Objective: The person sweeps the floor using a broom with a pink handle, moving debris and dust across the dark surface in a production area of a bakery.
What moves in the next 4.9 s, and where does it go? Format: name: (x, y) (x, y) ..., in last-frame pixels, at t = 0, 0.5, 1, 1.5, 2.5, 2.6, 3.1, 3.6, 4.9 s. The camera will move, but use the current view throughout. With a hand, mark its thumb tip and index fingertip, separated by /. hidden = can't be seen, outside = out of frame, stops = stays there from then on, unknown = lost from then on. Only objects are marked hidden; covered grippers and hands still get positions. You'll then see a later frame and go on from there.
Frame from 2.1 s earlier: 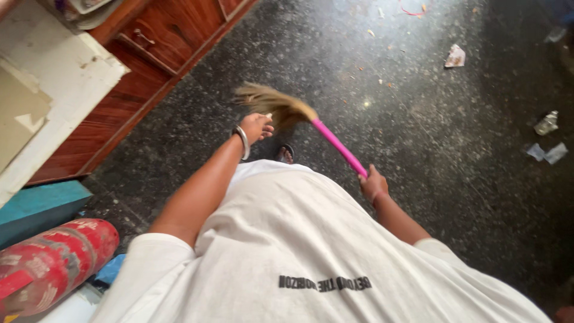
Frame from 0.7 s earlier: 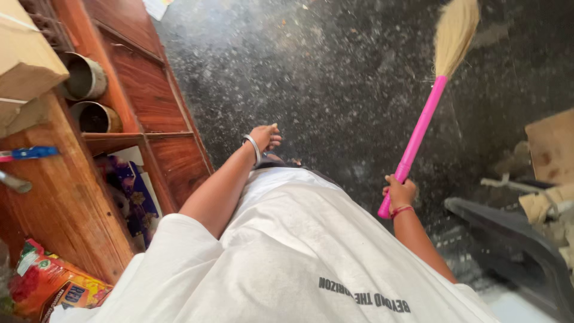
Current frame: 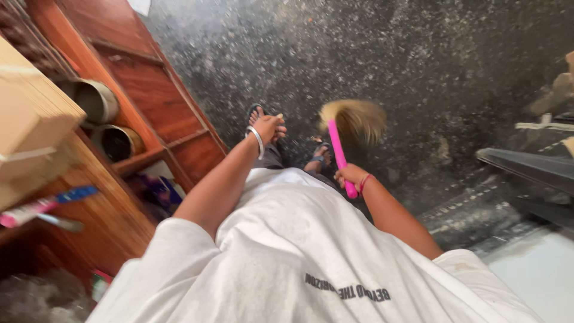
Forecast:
grass broom with pink handle: (334, 128) (369, 56) (280, 98) outside (349, 34) (361, 47) outside outside (458, 8)
left hand: (278, 109)/(287, 119) (265, 72)/(266, 81) (256, 69)/(259, 78) (245, 63)/(250, 72) (311, 51)/(315, 59) (309, 58)/(312, 65) (306, 57)/(310, 64) (315, 26)/(316, 36) outside
right hand: (333, 175)/(334, 175) (341, 156)/(350, 146) (312, 153)/(306, 152) (335, 119)/(336, 108) (430, 82)/(423, 63) (438, 85)/(432, 67) (403, 0)/outside (420, 30)/(415, 44) (410, 55)/(414, 58)

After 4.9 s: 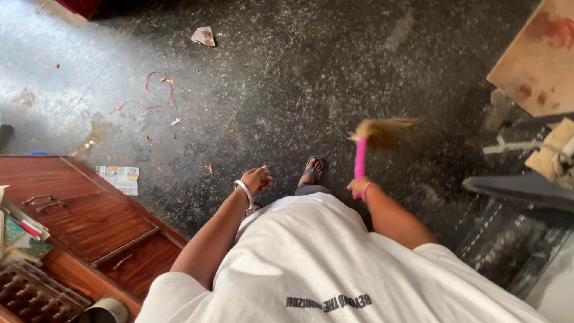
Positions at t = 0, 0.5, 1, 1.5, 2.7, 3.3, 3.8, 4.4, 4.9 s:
grass broom with pink handle: (362, 142) (330, 59) (337, 57) outside outside outside outside outside outside
left hand: (265, 165)/(268, 171) (318, 126)/(317, 134) (301, 83)/(303, 93) (290, 33)/(292, 43) outside outside outside outside outside
right hand: (345, 185)/(349, 186) (364, 137)/(368, 132) (354, 110)/(353, 112) (341, 66)/(343, 56) outside outside outside outside outside

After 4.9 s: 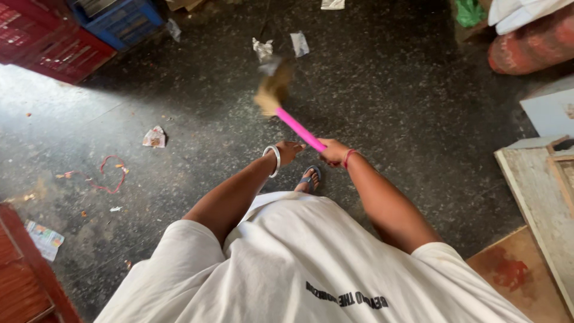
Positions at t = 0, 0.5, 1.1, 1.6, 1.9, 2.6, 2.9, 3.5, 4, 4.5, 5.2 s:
grass broom with pink handle: (282, 113) (317, 67) (272, 70) (307, 45) (453, 39) (510, 27) (509, 19) outside outside outside outside
crumpled foil piece: (263, 49) (263, 49) (225, 24) (157, 68) stops
clear grey plastic wrapper: (269, 67) (167, 52) stops
pale blue plastic wrapper: (300, 44) (300, 44) (241, 39) (139, 118) stops
left hand: (294, 157)/(309, 144) (314, 141)/(323, 133) (307, 91)/(307, 97) (317, 83)/(319, 83) (343, 71)/(344, 75) (430, 34)/(422, 41) (431, 18)/(422, 30) outside outside outside outside/(432, 8)
right hand: (319, 153)/(310, 145) (364, 141)/(361, 128) (329, 106)/(318, 97) (374, 110)/(371, 100) (435, 103)/(436, 105) (519, 97)/(517, 93) (505, 68)/(503, 70) (524, 25)/(522, 25) (549, 17)/(548, 9) outside outside

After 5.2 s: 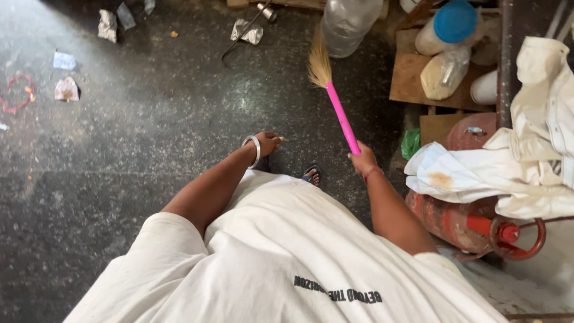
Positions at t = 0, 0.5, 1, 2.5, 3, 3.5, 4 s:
grass broom with pink handle: (330, 88) (242, 60) (298, 92) (211, 109) (112, 99) (132, 66) (106, 12)
flat foil wrapper: (247, 32) (191, 3) (172, 18) (172, 18) (172, 18) (172, 18) outside
left hand: (283, 138)/(280, 143) (233, 106)/(233, 112) (229, 95)/(227, 105) (161, 158)/(165, 161) (106, 152)/(113, 155) (101, 134)/(109, 140) (100, 83)/(112, 92)
right hand: (349, 155)/(353, 142) (288, 114)/(287, 99) (306, 154)/(309, 143) (236, 189)/(238, 181) (161, 158)/(162, 152) (159, 129)/(162, 127) (174, 80)/(173, 67)

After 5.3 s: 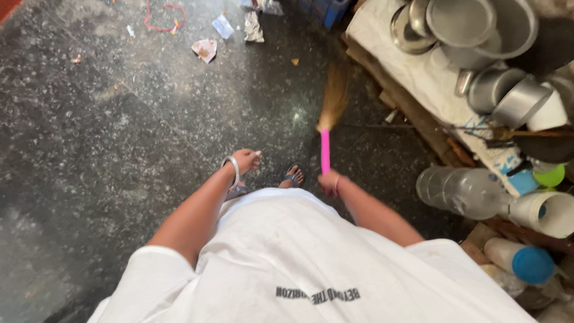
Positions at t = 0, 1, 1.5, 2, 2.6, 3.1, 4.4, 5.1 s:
grass broom with pink handle: (325, 131) (263, 147) (224, 97) (256, 148) (187, 126) (206, 117) (130, 87) (24, 195)
left hand: (260, 151)/(261, 157) (220, 165)/(221, 172) (207, 161)/(209, 166) (216, 161)/(220, 166) (227, 169)/(230, 173) (210, 182)/(216, 185) (122, 191)/(134, 192) (110, 170)/(112, 162)
right hand: (318, 179)/(318, 183) (273, 193)/(273, 194) (253, 183)/(261, 182) (309, 189)/(305, 171) (269, 167)/(260, 146) (252, 139)/(246, 129) (172, 120)/(174, 118) (88, 168)/(87, 170)

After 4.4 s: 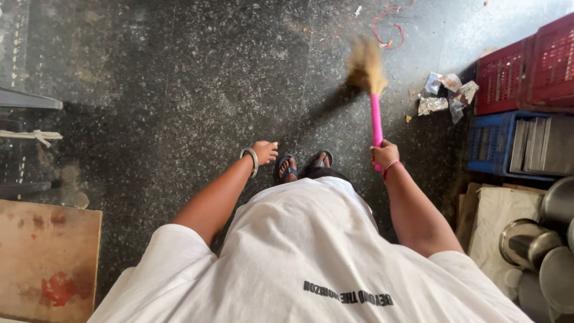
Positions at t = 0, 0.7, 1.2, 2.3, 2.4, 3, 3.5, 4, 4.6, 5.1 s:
grass broom with pink handle: (375, 98) (239, 79) (363, 13) (410, 18) (428, 2) outside outside outside outside outside
left hand: (279, 141)/(280, 147) (288, 119)/(292, 113) (304, 99)/(306, 94) (324, 43)/(331, 45) (320, 30)/(331, 33) outside outside outside outside outside
right hand: (368, 146)/(369, 145) (294, 114)/(287, 110) (372, 58)/(371, 60) (409, 76)/(407, 77) (412, 64)/(412, 64) outside outside outside outside outside

